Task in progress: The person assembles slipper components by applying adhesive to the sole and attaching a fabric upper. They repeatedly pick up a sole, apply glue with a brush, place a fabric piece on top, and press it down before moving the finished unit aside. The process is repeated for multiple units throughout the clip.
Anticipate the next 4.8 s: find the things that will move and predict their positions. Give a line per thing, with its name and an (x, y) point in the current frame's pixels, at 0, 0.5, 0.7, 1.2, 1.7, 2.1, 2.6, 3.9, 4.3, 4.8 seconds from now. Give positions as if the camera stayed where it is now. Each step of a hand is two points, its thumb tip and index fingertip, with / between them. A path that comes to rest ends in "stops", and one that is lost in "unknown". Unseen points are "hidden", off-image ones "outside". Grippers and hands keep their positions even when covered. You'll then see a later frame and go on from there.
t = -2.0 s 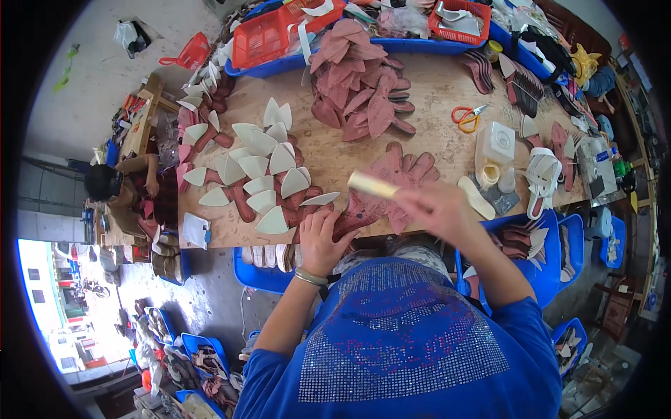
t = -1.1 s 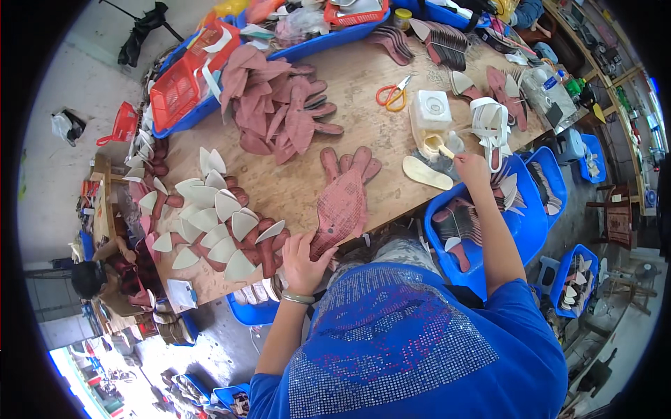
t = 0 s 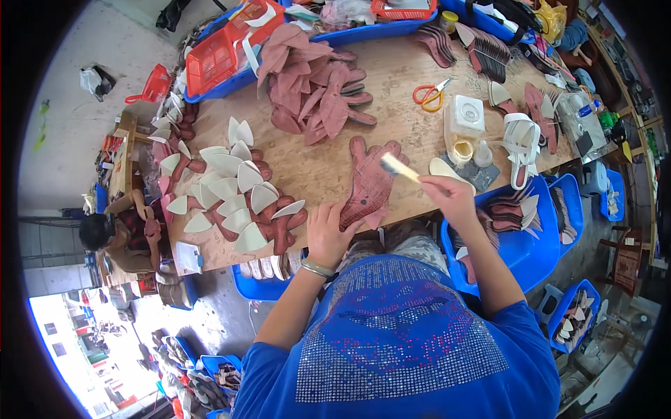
wooden glue brush: (405, 171) (349, 187) (373, 152) (348, 191) (318, 204) (291, 183) (323, 180) (423, 137) (426, 137) (380, 143)
pink slipper sole with white toe: (367, 191) (347, 200) (337, 195) (314, 195) (301, 186) (208, 227) (230, 234) (219, 230) (227, 229) (228, 226)
left hand: (359, 223)/(344, 202) (337, 234)/(318, 216) (328, 236)/(307, 218) (318, 234)/(295, 220) (307, 231)/(279, 218) (219, 249)/(211, 245) (234, 234)/(235, 232) (231, 237)/(232, 240) (223, 240)/(226, 243) (228, 230)/(227, 233)
right hand: (424, 189)/(423, 179) (377, 195)/(373, 187) (391, 160)/(388, 153) (377, 195)/(372, 188) (348, 207)/(338, 199) (319, 195)/(309, 185) (342, 197)/(338, 185) (440, 156)/(434, 147) (445, 154)/(439, 144) (399, 167)/(394, 155)

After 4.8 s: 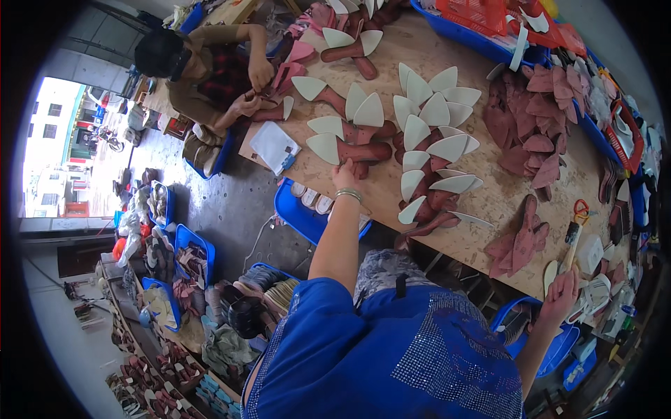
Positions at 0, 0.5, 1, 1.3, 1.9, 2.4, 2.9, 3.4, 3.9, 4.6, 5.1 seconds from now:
wooden glue brush: (572, 246) (568, 243) (567, 253) (566, 262) (563, 270) (586, 278) (574, 298) (583, 303) (578, 284) (547, 265) (569, 282)
pink slipper sole with white toe: (346, 151) (350, 156) (359, 149) (368, 147) (363, 142) (362, 149) stops
pink slipper sole with white toe: hidden hidden hidden hidden hidden (522, 244) (522, 244) (524, 237) (530, 241) (539, 229) (545, 255)
left hand: (349, 158)/(343, 159) (339, 156)/(336, 149) (348, 146)/(350, 142) (354, 144)/(353, 139) (344, 141)/(341, 130) (464, 238)/(472, 230) (517, 231)/(529, 235) (509, 247)/(530, 233) (515, 244)/(527, 227) (540, 225)/(533, 231) (541, 254)/(542, 263)
right hand: (570, 276)/(571, 263) (566, 270)/(566, 256) (564, 280)/(565, 267) (563, 290)/(564, 277) (561, 295)/(562, 283) (580, 302)/(582, 290) (568, 319)/(569, 310) (576, 323)/(576, 316) (573, 302)/(574, 294) (539, 265)/(536, 261) (566, 293)/(566, 292)

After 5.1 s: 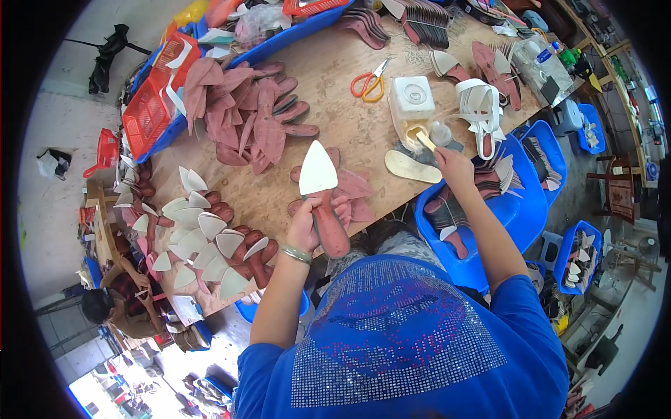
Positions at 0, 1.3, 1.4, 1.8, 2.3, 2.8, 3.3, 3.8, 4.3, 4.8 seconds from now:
wooden glue brush: (428, 142) (352, 134) (312, 176) (297, 176) (345, 171) (422, 136) (421, 153) (348, 171) (280, 216) (276, 199)
pink slipper sole with white toe: (322, 197) (300, 211) (291, 216) (264, 230) (256, 227) (316, 208) (315, 199) (299, 216) (283, 236) (269, 248)
left hand: (321, 200)/(342, 196) (308, 225)/(319, 215) (302, 230)/(311, 220) (279, 243)/(288, 233) (261, 240)/(275, 226) (324, 243)/(296, 216) (326, 230)/(300, 209) (309, 247)/(285, 226) (295, 262)/(271, 246) (284, 276)/(259, 265)
right hand: (437, 154)/(439, 151) (367, 156)/(366, 149) (341, 186)/(338, 178) (325, 187)/(320, 181) (369, 179)/(368, 174) (431, 141)/(433, 141) (434, 161)/(437, 161) (372, 180)/(368, 172) (309, 221)/(306, 214) (294, 209)/(294, 202)

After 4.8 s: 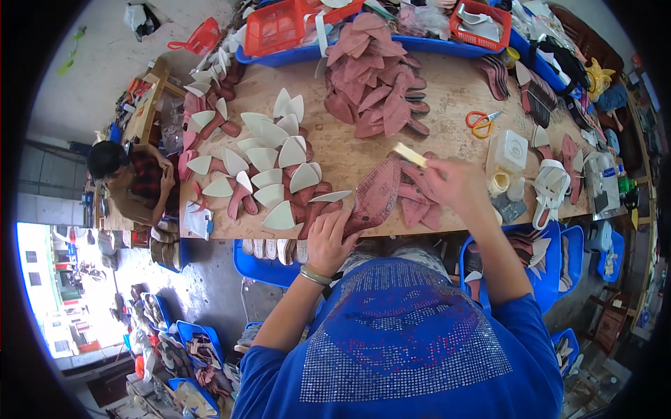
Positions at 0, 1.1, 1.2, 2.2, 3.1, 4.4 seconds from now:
wooden glue brush: (415, 158) (367, 175) (369, 176) (476, 167) (506, 189) (502, 184)
pink slipper sole with white toe: (373, 197) (229, 226) (232, 221) (238, 201) stops
pink slipper sole with white toe: (405, 192) (405, 192) (405, 192) (405, 192) (414, 170) (431, 190)
left hand: (358, 232)/(347, 208) (242, 229)/(242, 225) (242, 227)/(243, 223) (235, 204)/(234, 205) (407, 177)/(423, 159) (432, 196)/(440, 198)
right hand: (427, 174)/(428, 169) (388, 187)/(387, 180) (389, 188)/(389, 182) (489, 189)/(489, 183) (511, 200)/(513, 200) (505, 193)/(506, 196)

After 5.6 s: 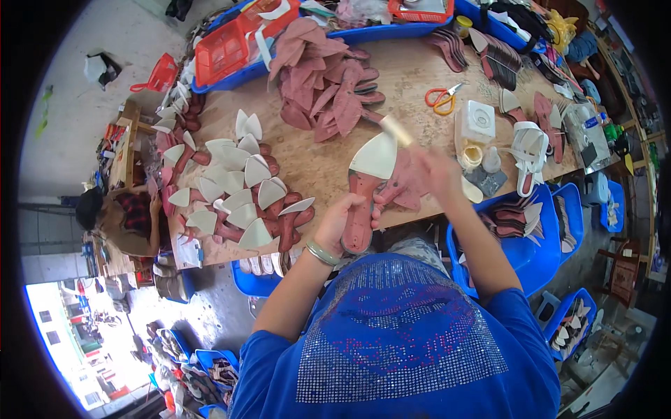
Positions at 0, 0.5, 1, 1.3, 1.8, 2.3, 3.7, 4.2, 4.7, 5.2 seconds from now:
wooden glue brush: (402, 135) (408, 174) (417, 134) (365, 177) (397, 144) (348, 155) (405, 140) (440, 134) (464, 136) (486, 153)
pink slipper sole with white toe: (366, 186) (349, 170) (364, 185) (357, 189) (353, 191) (328, 204) (230, 234) (231, 240) (224, 237) (220, 239)
left hand: (360, 196)/(378, 193) (349, 207)/(324, 176) (348, 222)/(334, 193) (347, 221)/(333, 195) (340, 230)/(323, 206) (322, 244)/(302, 224) (241, 233)/(244, 237) (240, 233)/(244, 234) (226, 237)/(229, 241) (387, 218)/(386, 186)
right hand: (417, 164)/(412, 151) (434, 196)/(430, 187) (437, 153)/(436, 146) (395, 196)/(391, 189) (413, 161)/(413, 153) (382, 164)/(378, 156) (430, 166)/(429, 157) (465, 158)/(464, 148) (484, 160)/(482, 152) (502, 172)/(500, 169)

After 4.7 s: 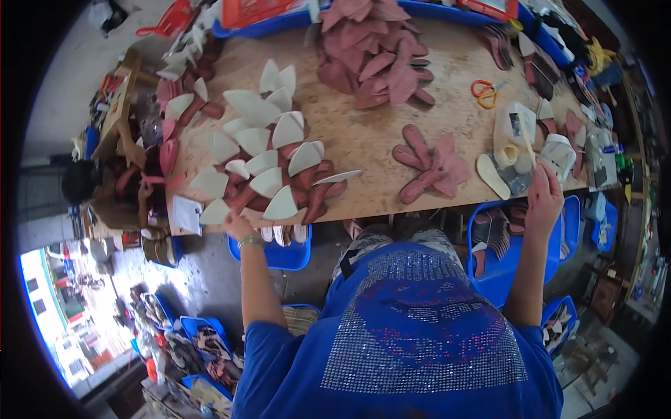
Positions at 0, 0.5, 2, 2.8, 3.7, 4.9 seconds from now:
wooden glue brush: (525, 140) (529, 158) (514, 164) (445, 154) (509, 156) (451, 157)
pink slipper sole with white toe: (428, 180) (433, 169) (441, 162) (434, 161) (448, 165) (420, 173)
left hand: (233, 206)/(236, 210) (419, 201)/(425, 168) (435, 182)/(438, 177) (423, 176)/(434, 181) (433, 202)/(425, 168) (400, 208)/(394, 179)
right hand: (541, 169)/(537, 160) (540, 178)/(538, 175) (522, 174)/(520, 175) (469, 172)/(469, 164) (515, 164)/(514, 167) (476, 178)/(476, 169)

